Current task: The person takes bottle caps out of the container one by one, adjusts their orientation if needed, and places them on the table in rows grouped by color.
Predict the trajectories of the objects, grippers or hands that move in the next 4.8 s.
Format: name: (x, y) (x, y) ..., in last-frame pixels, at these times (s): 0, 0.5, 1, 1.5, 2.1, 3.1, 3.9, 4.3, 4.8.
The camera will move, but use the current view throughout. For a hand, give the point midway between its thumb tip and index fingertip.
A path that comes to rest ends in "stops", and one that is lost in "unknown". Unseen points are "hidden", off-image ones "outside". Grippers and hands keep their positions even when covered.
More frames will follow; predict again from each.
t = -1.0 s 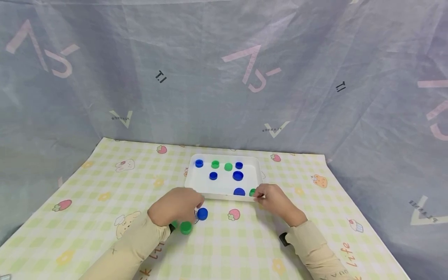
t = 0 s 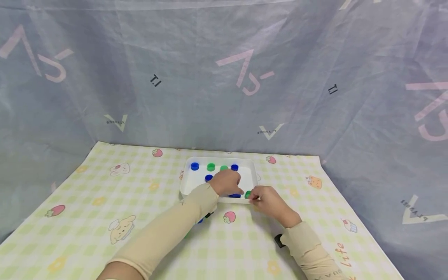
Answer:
large blue bottle cap: (235, 195) (236, 191) (236, 187) (236, 184) (217, 198) (215, 221) (214, 221) stops
left hand: (240, 192) (236, 196) (236, 195) (237, 188) (224, 204) (217, 228) (215, 224) (227, 217) (254, 188)

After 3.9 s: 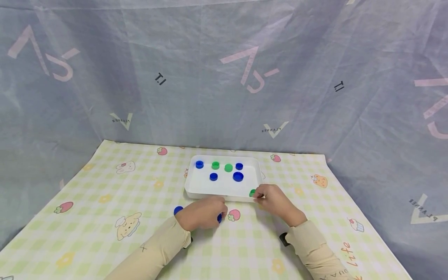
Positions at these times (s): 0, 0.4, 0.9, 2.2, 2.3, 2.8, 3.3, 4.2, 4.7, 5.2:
green bottle cap: (253, 193) (253, 193) (253, 193) (253, 193) (253, 193) (253, 193) (252, 192) (234, 163) (214, 182) (206, 218)
left hand: (219, 222) (231, 214) (258, 186) (258, 194) (258, 194) (253, 197) (249, 195) (240, 167) (219, 186) (207, 224)

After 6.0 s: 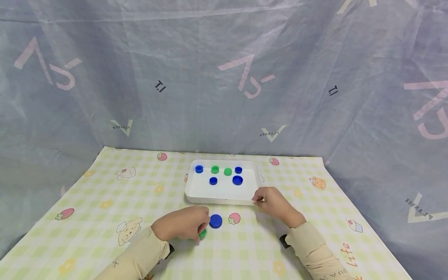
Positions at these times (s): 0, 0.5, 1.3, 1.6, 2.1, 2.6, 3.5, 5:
blue bottle cap: (199, 169) (199, 169) hidden hidden hidden hidden hidden (232, 204)
left hand: (198, 240) (198, 240) (213, 164) (212, 161) (205, 172) (203, 175) (203, 176) (236, 210)

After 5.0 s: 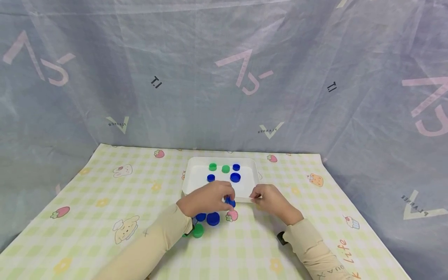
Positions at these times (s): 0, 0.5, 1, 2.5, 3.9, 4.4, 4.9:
blue bottle cap: (230, 202) (229, 216) (227, 219) stops
small dark blue bottle cap: (211, 178) (211, 178) (211, 178) (211, 178) (211, 178) (211, 176) (222, 172)
left hand: (234, 208) (230, 222) (227, 223) (236, 175) (215, 177) (212, 177) (223, 175)

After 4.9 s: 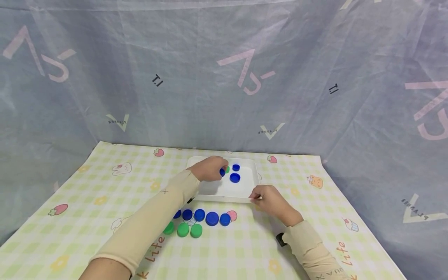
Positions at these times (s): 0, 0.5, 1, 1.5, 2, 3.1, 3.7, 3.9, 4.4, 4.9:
small dark blue bottle cap: (222, 172) (233, 178) (242, 199) (246, 213) (240, 218) (238, 221) stops
left hand: (222, 175) (235, 181) (243, 204) (249, 219) (239, 221) stops

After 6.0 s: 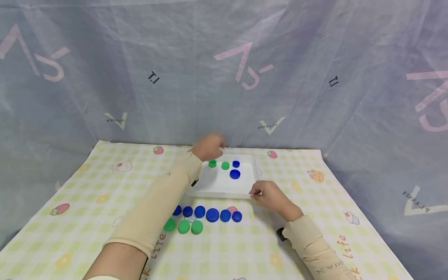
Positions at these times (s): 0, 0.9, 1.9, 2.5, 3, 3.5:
green bottle cap: (212, 163) hidden hidden (224, 148) (221, 169) (222, 204)
left hand: (222, 150) (215, 167) (215, 169) (227, 151) (225, 173) (225, 209)

